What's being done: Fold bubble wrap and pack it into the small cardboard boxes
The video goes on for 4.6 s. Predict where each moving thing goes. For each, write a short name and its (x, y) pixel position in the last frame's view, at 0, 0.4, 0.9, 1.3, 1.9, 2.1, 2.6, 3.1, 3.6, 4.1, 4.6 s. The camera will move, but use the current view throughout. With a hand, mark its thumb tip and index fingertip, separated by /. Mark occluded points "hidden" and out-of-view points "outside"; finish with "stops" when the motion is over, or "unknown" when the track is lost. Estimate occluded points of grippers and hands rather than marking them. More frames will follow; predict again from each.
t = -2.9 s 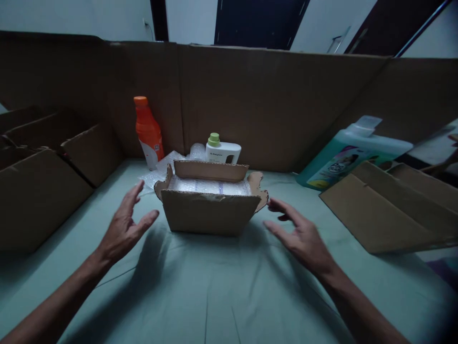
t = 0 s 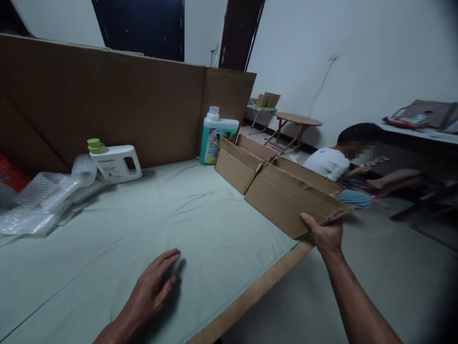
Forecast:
small cardboard box with white items: (293, 201) (294, 201) (280, 199) (271, 196) (256, 198) (241, 197) stops
small cardboard box with clear snack bag: outside outside outside outside outside outside outside outside outside outside (55, 249)
left hand: (171, 273)/(180, 255) (170, 277)/(178, 259) (167, 278)/(178, 264) (168, 281)/(178, 269) (168, 282)/(178, 269) (169, 282)/(178, 271) (163, 290)/(169, 281) outside unknown

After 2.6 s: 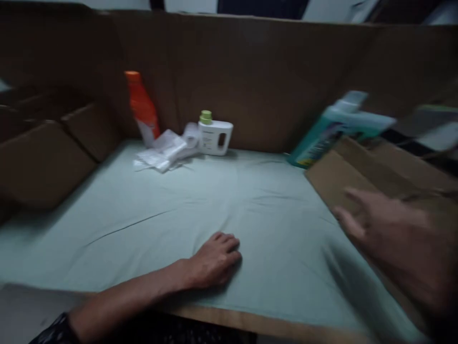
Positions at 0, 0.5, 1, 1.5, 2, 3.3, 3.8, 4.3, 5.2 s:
small cardboard box with clear snack bag: (37, 162) (37, 162) (49, 168) (125, 200) (163, 189) (199, 169) (185, 162) (185, 162) (198, 157)
bubble wrap sheet: hidden hidden hidden hidden hidden (117, 158) (111, 233) (173, 235) (177, 237)
left hand: (232, 265)/(237, 261) (126, 234)/(135, 223) outside (78, 231)/(61, 208) (133, 212)/(131, 206) (99, 168)/(103, 172) (90, 234)/(116, 220) (143, 225)/(143, 202) (172, 178)/(170, 162)
right hand: (329, 211)/(332, 194) (150, 230)/(138, 219) (142, 222)/(135, 215) (179, 220)/(178, 194) (189, 204)/(189, 189) (212, 186)/(216, 180) (207, 200)/(209, 186) (173, 226)/(176, 228) (213, 176)/(219, 171)

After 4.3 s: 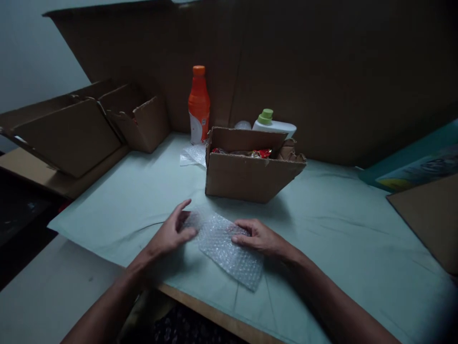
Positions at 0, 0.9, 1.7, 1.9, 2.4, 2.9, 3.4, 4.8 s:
small cardboard box with clear snack bag: (249, 169) (260, 164) stops
bubble wrap sheet: (225, 246) (225, 247) (225, 247) (225, 247) (224, 259) (224, 248) (225, 237) (221, 230)
left hand: (198, 229)/(193, 202) (223, 182)/(221, 164) (210, 191)/(206, 174) (189, 211)/(185, 205) (206, 208)/(207, 210) (211, 243)/(216, 240) (211, 258)/(216, 236) (214, 230)/(214, 217)
right hand: (230, 238)/(228, 239) (272, 188)/(276, 182) (282, 205)/(288, 191) (262, 246)/(262, 229) (253, 277)/(249, 264) (249, 301)/(233, 287) (249, 270)/(241, 258) (230, 244)/(225, 234)

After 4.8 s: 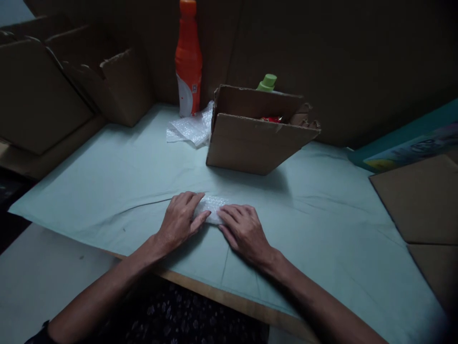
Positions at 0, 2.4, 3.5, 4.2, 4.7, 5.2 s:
small cardboard box with clear snack bag: (256, 134) (256, 139) (354, 204) (435, 201) (365, 172) (365, 172)
left hand: (205, 210)/(205, 196) (225, 146)/(218, 125) (293, 190)/(299, 177) (363, 223)/(375, 204) (350, 254)/(353, 235) (204, 180)/(207, 174)
right hand: (221, 223)/(216, 214) (297, 159)/(298, 147) (388, 252)/(385, 246) (377, 251)/(407, 238) (374, 250)/(370, 240) (261, 213)/(258, 198)

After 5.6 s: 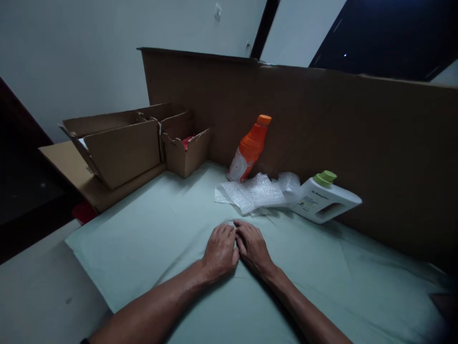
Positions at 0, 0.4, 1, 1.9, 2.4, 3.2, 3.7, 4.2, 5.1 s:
small cardboard box with red packet: (186, 149) (186, 149) (186, 149) (190, 150) (189, 190) (296, 276) (335, 274) (319, 267) (329, 265)
left hand: (236, 249)/(241, 237) (232, 244)/(239, 232) (233, 245)/(239, 239) (235, 242)/(241, 235) (170, 227)/(164, 226) (246, 266)/(244, 239) (252, 262)/(265, 226) (257, 203)/(263, 201) (242, 325)/(240, 321)
right hand: (240, 236)/(233, 235) (238, 232)/(229, 228) (270, 202)/(262, 194) (183, 151)/(183, 152) (220, 200)/(210, 201) (376, 342)/(337, 305) unknown

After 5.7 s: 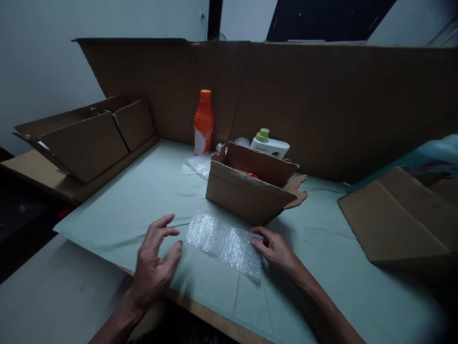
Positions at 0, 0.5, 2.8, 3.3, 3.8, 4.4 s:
bubble wrap sheet: (225, 245) (245, 256) stops
bubble wrap sheet: hidden hidden (163, 236) (223, 250) (225, 243) (306, 218)
left hand: (179, 245)/(180, 240) (223, 202)/(215, 174) unknown
right hand: (250, 239)/(247, 237) (270, 221)/(276, 213) (229, 264)/(231, 253) (273, 261)/(267, 256) (254, 241)/(253, 244) (313, 224)/(314, 215)

